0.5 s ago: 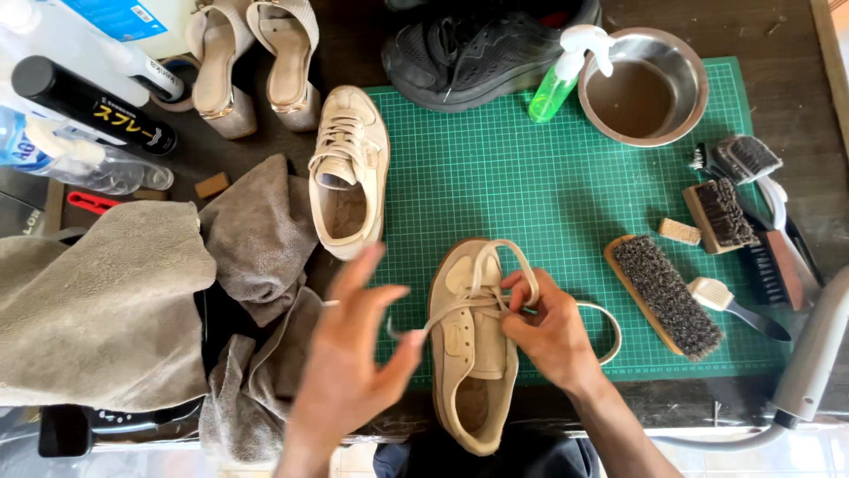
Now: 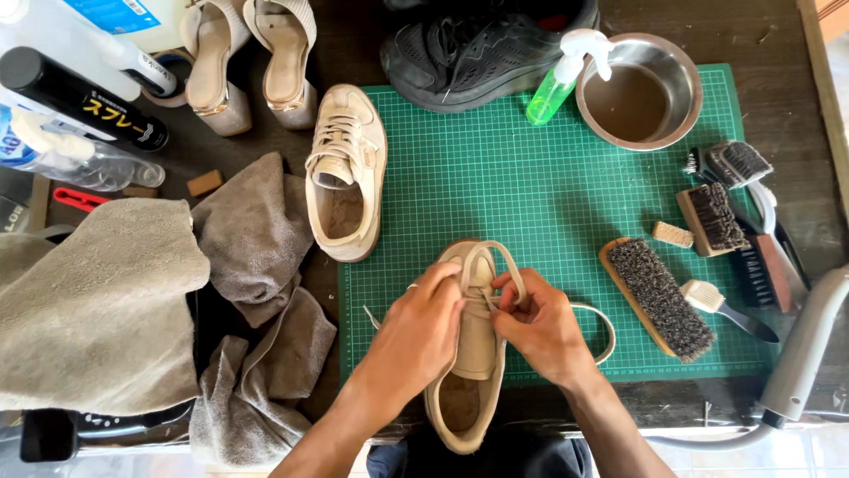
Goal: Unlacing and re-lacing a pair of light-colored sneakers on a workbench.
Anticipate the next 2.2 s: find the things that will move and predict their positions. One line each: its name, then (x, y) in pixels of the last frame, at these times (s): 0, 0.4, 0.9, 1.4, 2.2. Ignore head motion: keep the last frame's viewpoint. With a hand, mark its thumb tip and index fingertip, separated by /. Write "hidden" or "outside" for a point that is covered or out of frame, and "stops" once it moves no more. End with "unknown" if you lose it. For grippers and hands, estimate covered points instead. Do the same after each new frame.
beige shoelace: (488, 293) (474, 296) (470, 293) (468, 297) (462, 307)
left hand: (462, 303)/(461, 295) (334, 282)/(334, 282) (454, 313)/(455, 283) (448, 309)/(441, 316) (462, 347)/(434, 322)
right hand: (494, 315)/(505, 311) (502, 313)/(508, 310) (479, 295)/(480, 297) (493, 298)/(485, 305) (488, 324)/(491, 315)

